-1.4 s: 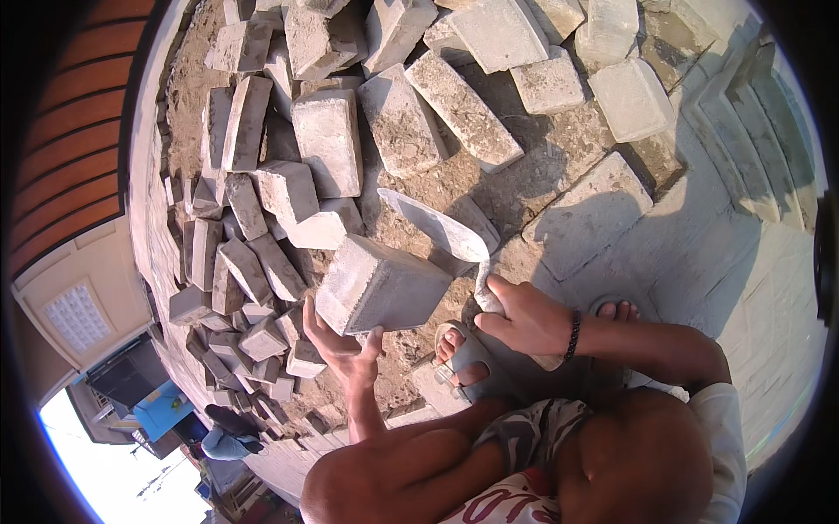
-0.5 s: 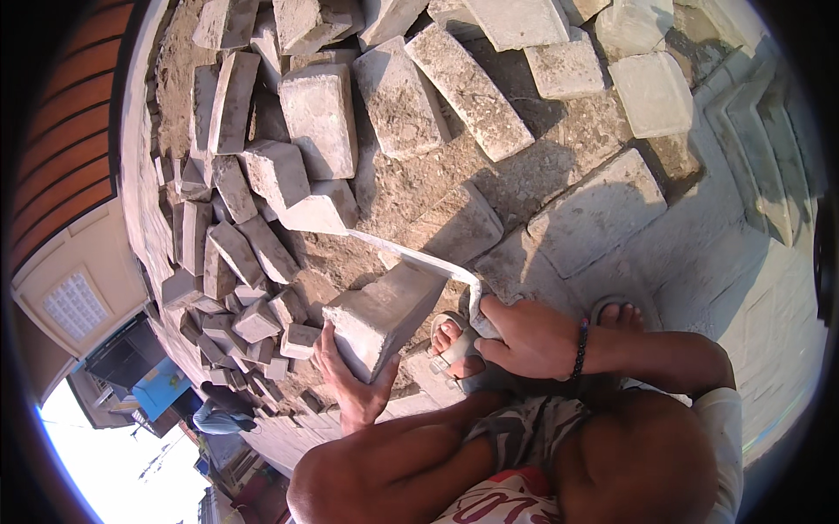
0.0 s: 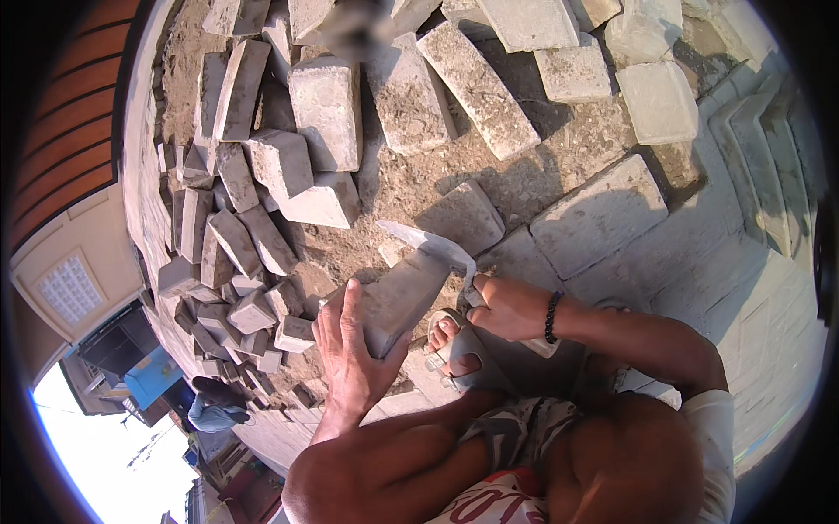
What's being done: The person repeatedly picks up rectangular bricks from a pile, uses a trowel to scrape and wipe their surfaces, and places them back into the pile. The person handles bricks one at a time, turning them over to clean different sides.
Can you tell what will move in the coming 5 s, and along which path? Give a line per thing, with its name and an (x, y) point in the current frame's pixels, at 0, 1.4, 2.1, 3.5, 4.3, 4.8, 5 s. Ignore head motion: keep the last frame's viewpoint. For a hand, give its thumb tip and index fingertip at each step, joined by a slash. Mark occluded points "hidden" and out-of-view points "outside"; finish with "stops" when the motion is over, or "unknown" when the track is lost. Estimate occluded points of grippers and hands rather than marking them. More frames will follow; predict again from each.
metal trowel: (438, 248) (411, 263) (455, 246) (436, 258) (438, 242) (463, 215) (455, 275)
gray rectangular paving brick: (397, 301) (381, 285) (402, 287) (400, 279) (401, 279) (370, 305) (361, 302)
left hand: (399, 338)/(352, 282) (380, 337)/(340, 300) (393, 339)/(359, 308) (411, 315)/(368, 292) (410, 311)/(365, 286) (371, 310)/(348, 284) (319, 306)/(337, 277)
right hand: (475, 319)/(485, 304) (483, 314)/(490, 293) (494, 303)/(503, 283) (478, 316)/(485, 298) (488, 305)/(494, 289) (500, 297)/(510, 282) (495, 334)/(497, 308)

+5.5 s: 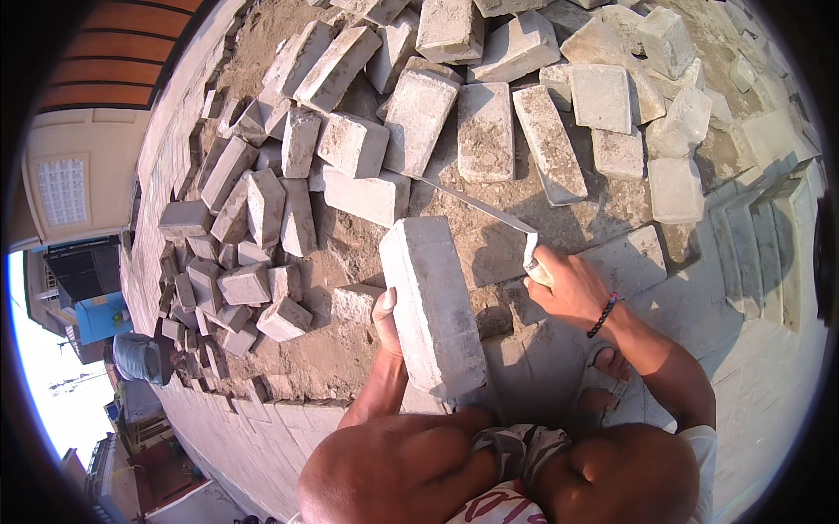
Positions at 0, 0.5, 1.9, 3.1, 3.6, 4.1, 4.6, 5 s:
metal trowel: (498, 216) (569, 266) (697, 394) hidden hidden (614, 311) (617, 307) (618, 304)
gray rectangular paving brick: (431, 308) (422, 292) hidden hidden hidden hidden hidden hidden
left hand: (388, 292)/(417, 271) (384, 272)/(415, 261) unknown
right hand: (531, 284)/(536, 265) (576, 328)/(582, 318) (665, 397)/(667, 396) (681, 339)/(680, 328) (634, 365)/(635, 355) (600, 380)/(607, 365) (604, 375)/(606, 368) (603, 373)/(606, 364)

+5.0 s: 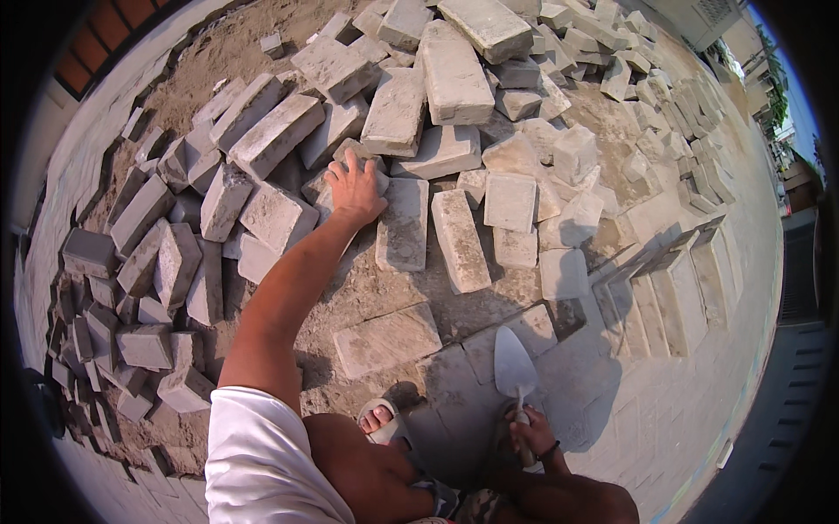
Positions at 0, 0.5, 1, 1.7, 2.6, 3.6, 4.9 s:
metal trowel: (514, 369) (512, 367) (505, 368) (472, 352) (405, 357) (433, 344) (413, 340)
dirt-stained gray paving brick: (343, 203) (383, 242) (415, 316) (443, 355) (387, 355) (385, 360) (377, 365)
left hand: (377, 203)/(369, 160) (352, 225)/(342, 164) (381, 326)/(364, 250) (374, 364)/(348, 310) (382, 388)/(334, 367) (379, 397)/(333, 375) (383, 398)/(334, 367)
right hand: (511, 426)/(510, 419) (508, 425)/(507, 418) (504, 426)/(502, 419) (482, 421)/(482, 407) (461, 408)/(465, 387) (455, 396)/(462, 378) (453, 413)/(458, 392)

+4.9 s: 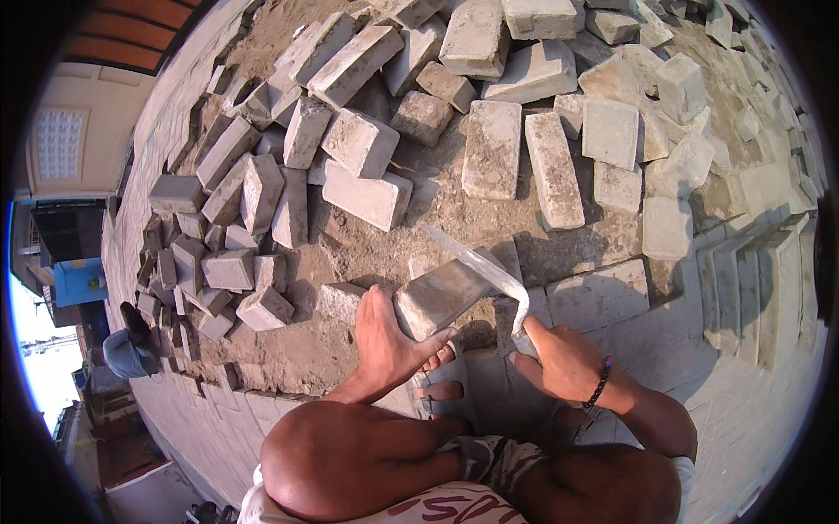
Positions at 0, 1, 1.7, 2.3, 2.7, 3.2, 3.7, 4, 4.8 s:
metal trowel: (489, 272) (467, 310) (460, 319) (451, 289) (472, 290) (518, 263) (502, 273) (448, 315) (471, 329)
dirt-stained gray paving brick: (444, 293) (454, 279) (433, 274) (434, 270) (427, 277) (423, 282) (425, 279) (418, 283) (404, 289)
left hand: (446, 332)/(399, 289) (449, 318)/(399, 285) (434, 316)/(378, 255) (426, 296)/(369, 240) (422, 303)/(366, 250) (415, 314)/(363, 260) (416, 311)/(358, 265) (398, 312)/(349, 283) (368, 308)/(349, 295)
right hand: (514, 365)/(527, 342) (518, 385)/(534, 363) (503, 380)/(511, 360) (502, 342)/(508, 324) (518, 350)/(525, 331) (548, 334)/(556, 315) (525, 340)/(534, 323) (487, 368)/(496, 351) (515, 382)/(521, 363)

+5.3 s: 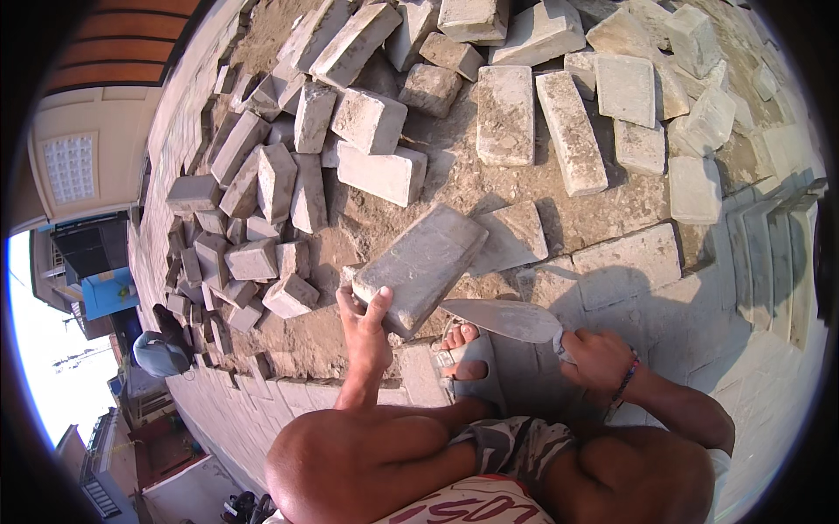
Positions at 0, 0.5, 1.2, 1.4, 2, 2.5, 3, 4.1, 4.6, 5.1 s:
metal trowel: (514, 321) (504, 316) (486, 305) (461, 326) (514, 247) (481, 242) (466, 248) (442, 283) (427, 291) (462, 246)
dirt-stained gray paving brick: (419, 267) (422, 266) (426, 266) (425, 258) (441, 254) (441, 268) (447, 263) (428, 259) (411, 261) (416, 251)
left hand: (383, 289)/(363, 279) (385, 285)/(365, 275) (385, 280)/(371, 283) (381, 277)/(372, 281) (429, 294)/(403, 232) (443, 302)/(408, 255) (447, 300)/(410, 253) (410, 297)/(364, 253) (371, 277)/(353, 255) (375, 254)/(360, 236)
right hand: (564, 366)/(570, 348) (568, 352)/(571, 330) (535, 369)/(545, 348) (519, 364)/(525, 340) (520, 352)/(528, 332) (507, 340)/(512, 323) (501, 334)/(505, 318) (486, 362)/(492, 337) (483, 345)/(493, 322) (512, 320)/(519, 302)

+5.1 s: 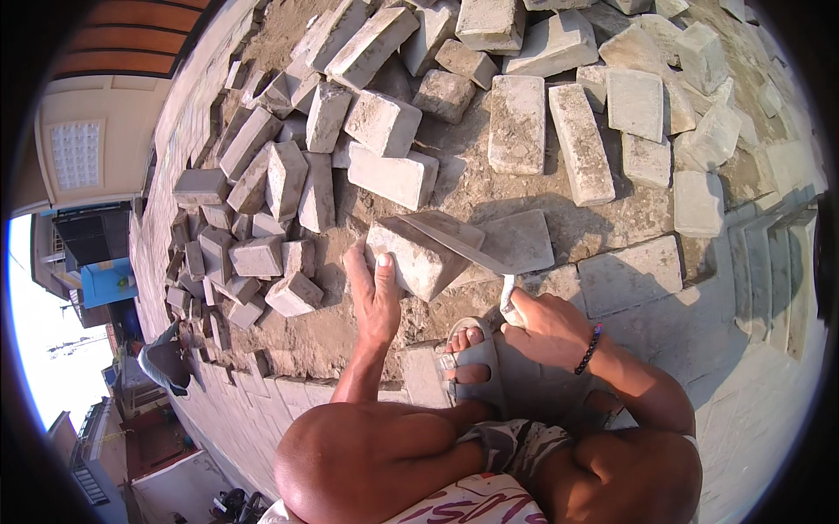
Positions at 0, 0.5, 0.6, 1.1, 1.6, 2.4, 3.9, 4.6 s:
metal trowel: (468, 252) (506, 254) (510, 251) (532, 244) (591, 219) (543, 191) (492, 317) (591, 230)
dirt-stained gray paving brick: (423, 254) (446, 262) (446, 264) (492, 256) (443, 238) (450, 257) (462, 264) (466, 287)
left hand: (383, 256)/(368, 237) (419, 265)/(413, 224) (420, 269)/(418, 229) (478, 293)/(449, 238) (453, 245)/(405, 208) (391, 241)/(425, 224) (410, 265)/(445, 254) (407, 260)/(438, 247)
right hand: (516, 325)/(523, 307) (530, 306)/(537, 291) (532, 312)/(538, 295) (546, 349)/(557, 323) (598, 306)/(605, 289) (565, 275)/(573, 254) (546, 334)/(553, 310) (600, 315)/(604, 294)

